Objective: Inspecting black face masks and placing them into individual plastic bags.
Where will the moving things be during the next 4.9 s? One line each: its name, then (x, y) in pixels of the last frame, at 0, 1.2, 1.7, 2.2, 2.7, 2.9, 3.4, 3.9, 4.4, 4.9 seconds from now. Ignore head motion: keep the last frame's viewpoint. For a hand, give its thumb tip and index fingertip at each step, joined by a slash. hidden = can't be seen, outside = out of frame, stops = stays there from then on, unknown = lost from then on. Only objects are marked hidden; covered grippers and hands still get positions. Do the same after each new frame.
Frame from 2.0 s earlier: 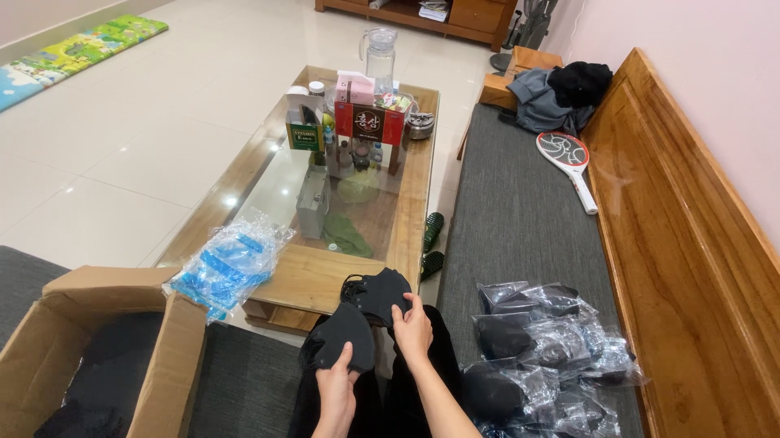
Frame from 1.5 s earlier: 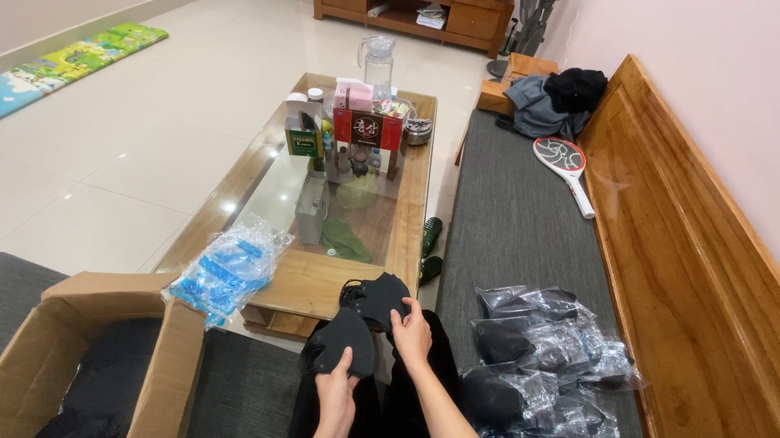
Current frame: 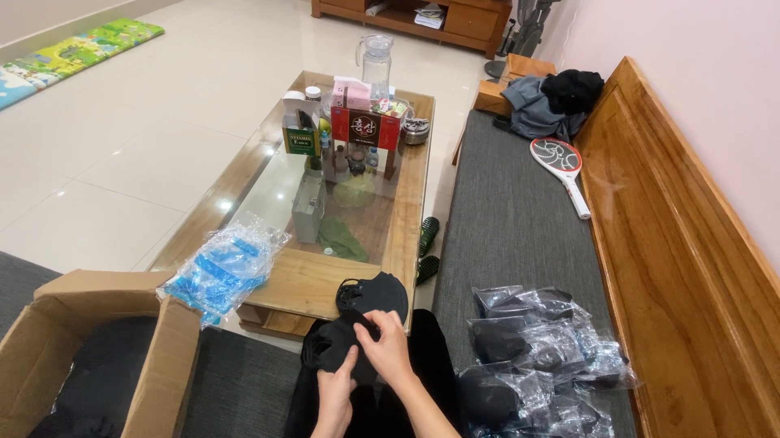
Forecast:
stack of black face masks: (329, 348) (326, 349) (328, 344) (334, 345) (338, 345) (339, 344) (346, 351) (345, 351) (326, 347) (334, 349)
black face mask: (342, 337) (332, 335) (379, 298) (376, 297) (376, 299) (376, 298) stops
black face mask: hidden hidden (331, 342) (338, 343) (342, 343) (343, 343) (350, 348) (349, 347) (332, 335) (352, 307)
left hand: (355, 352)/(356, 351) (342, 349)/(349, 350) (333, 350)/(332, 344) (340, 350)/(343, 344) (342, 350)/(347, 345) (344, 351)/(348, 345) (355, 353)/(357, 346) (354, 354)/(357, 352) (335, 348)/(336, 342) (341, 351)/(345, 349)
right hand: (358, 329)/(361, 323) (356, 339)/(354, 329) (393, 310)/(401, 304) (390, 313)/(404, 297) (389, 313)/(399, 299) (388, 312)/(397, 298) (364, 322)/(367, 306) (361, 325)/(364, 320) (353, 344)/(354, 340) (369, 320)/(372, 312)

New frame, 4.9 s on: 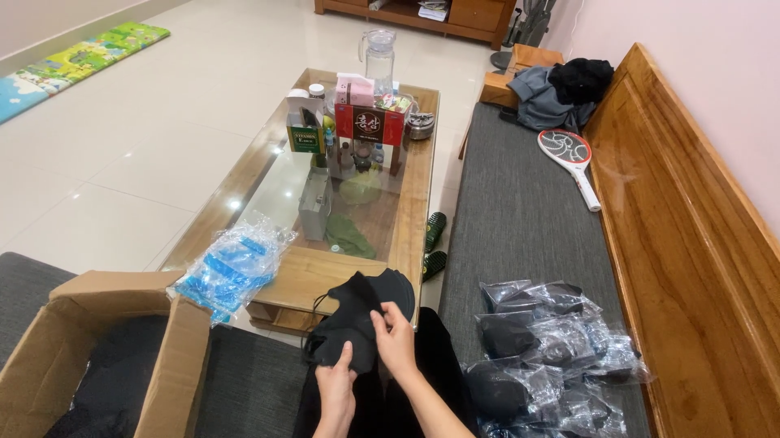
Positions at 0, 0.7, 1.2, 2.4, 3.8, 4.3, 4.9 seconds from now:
black face mask: (357, 303) (385, 292) stops
right hand: (373, 316)/(377, 308) (398, 301)/(404, 299) (395, 304)/(410, 291) (383, 308)/(384, 300) (366, 321)/(370, 299) (367, 319)/(372, 300) (353, 337)/(361, 325)

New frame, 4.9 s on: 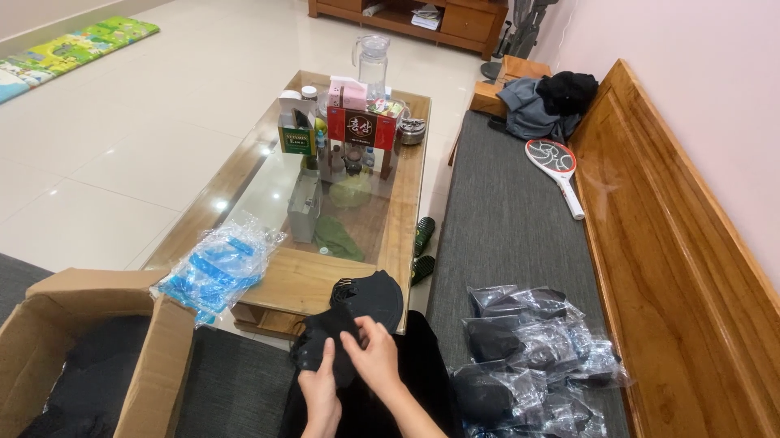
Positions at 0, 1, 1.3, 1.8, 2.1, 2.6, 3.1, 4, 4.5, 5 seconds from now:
stack of black face masks: (319, 352) (320, 343) (326, 344) (328, 343) (332, 342) (336, 341) (344, 346) (320, 343) stops
black face mask: (331, 333) (372, 297) (371, 297) (372, 297) (376, 297) (376, 297) (376, 297) (376, 297) (376, 297) hidden
black face mask: hidden (324, 342) (329, 343) (331, 342) (335, 338) (339, 338) (348, 341) (328, 331) (350, 305) (372, 298)
left hand: (329, 345)/(332, 346) (320, 350)/(331, 356) (324, 350)/(331, 366) (327, 349)/(337, 358) (333, 346)/(334, 371) (343, 350)/(347, 343) (349, 348)/(355, 345) (329, 343)/(330, 370) (322, 349)/(329, 358) (319, 351)/(319, 377)
right hand: (344, 338)/(353, 326) (384, 307)/(393, 298) (383, 309)/(396, 294) (379, 311)/(389, 296) (349, 330)/(356, 315) (352, 337)/(358, 312) (362, 322)/(368, 298) (342, 345)/(347, 335) (366, 313)/(365, 304) (385, 310)/(396, 298)

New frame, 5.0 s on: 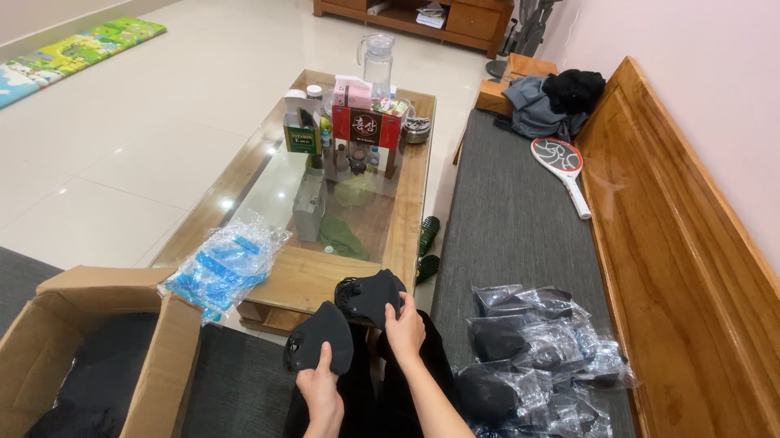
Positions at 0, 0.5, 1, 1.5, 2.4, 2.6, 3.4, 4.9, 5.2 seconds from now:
stack of black face masks: (322, 339) (329, 337) (345, 342) (353, 341) (338, 343) (325, 344) (325, 337) (343, 339) (349, 342)
black face mask: (325, 338) (333, 336) (350, 339) (359, 339) (350, 332) (336, 331) (372, 290) (382, 294) (382, 294)
black face mask: hidden hidden hidden hidden hidden hidden (329, 336) (347, 335) (353, 338)
left hand: (323, 348)/(323, 373) (330, 345)/(335, 362) (349, 346)/(349, 360) (356, 348)/(362, 346) (349, 349)/(349, 359) (338, 347)/(345, 355) (329, 348)/(336, 350) (345, 347)/(341, 367) (353, 348)/(354, 360)
right hand: (389, 307)/(401, 296) (387, 307)/(397, 293) (375, 313)/(377, 304) (369, 323)/(370, 308) (362, 330)/(366, 327) (353, 341)/(357, 338) (383, 303)/(385, 309) (372, 312)/(373, 306) (367, 315)/(373, 304)

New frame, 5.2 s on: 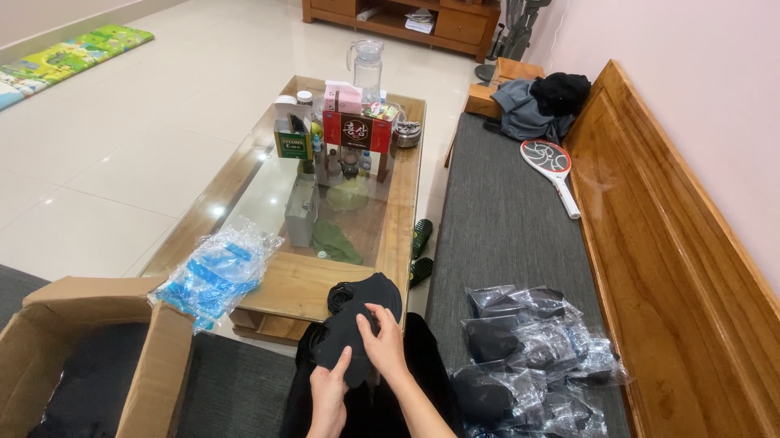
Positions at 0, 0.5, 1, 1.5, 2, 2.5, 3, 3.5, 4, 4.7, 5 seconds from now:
stack of black face masks: (342, 346) (341, 346) (327, 350) (324, 348) (323, 347) (317, 340) (323, 340) (327, 340) (335, 338) (343, 337) (336, 338)
black face mask: (346, 342) (345, 340) (334, 335) (329, 329) (345, 303) (371, 298) (370, 299) (371, 298) (372, 299) stops
black face mask: hidden hidden hidden hidden (325, 346) (321, 339) (326, 339) (330, 339) (337, 337) stops
left hand: (346, 352)/(347, 364) (348, 353)/(352, 355) (334, 348)/(331, 373) (330, 348)/(328, 369) (323, 351)/(324, 371) (318, 351)/(321, 366) (324, 352)/(321, 369) (332, 354)/(326, 367) (337, 350)/(334, 369) (345, 349)/(353, 347) (344, 350)/(351, 350)
right hand: (360, 318)/(365, 307) (361, 320)/(365, 315) (348, 339)/(354, 332) (347, 344)/(350, 338) (363, 317)/(365, 309) (383, 311)/(391, 300) (383, 313)/(395, 296) (382, 314)/(391, 298) (383, 313)/(392, 298) (360, 333)/(362, 310) (359, 334)/(361, 311)

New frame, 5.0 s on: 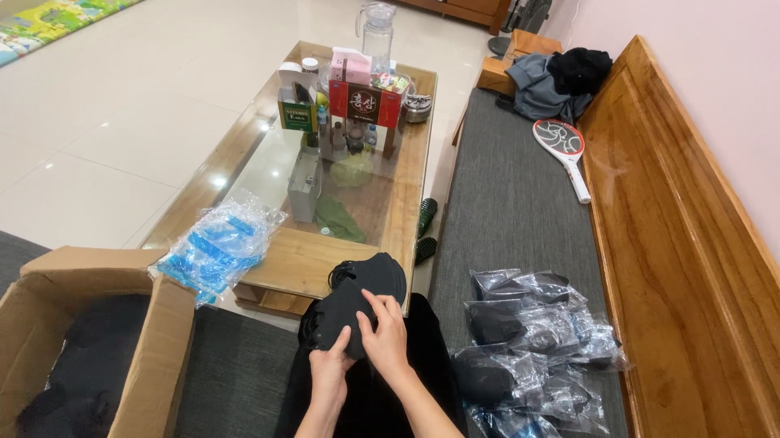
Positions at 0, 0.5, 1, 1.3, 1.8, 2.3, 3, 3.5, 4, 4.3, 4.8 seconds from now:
black face mask: (342, 316) (340, 314) (344, 300) (372, 270) (378, 277) stops
left hand: (346, 331)/(352, 331) (344, 330)/(347, 328) (345, 328)/(350, 333) (333, 328)/(338, 329) (337, 327)/(346, 335) (340, 328)/(349, 340) (340, 328)/(352, 338) (341, 327)/(351, 335) (341, 327)/(343, 346) (338, 326)/(340, 335) (340, 329)/(341, 336)
right hand: (362, 317)/(363, 293) (361, 317)/(364, 297) (366, 305)/(370, 298) (388, 277)/(389, 276) (390, 284)/(395, 280) (390, 286)/(399, 274) (392, 288)/(396, 275) (384, 293)/(382, 286) (364, 310)/(361, 304) (357, 320)/(357, 299) (355, 323)/(357, 315)

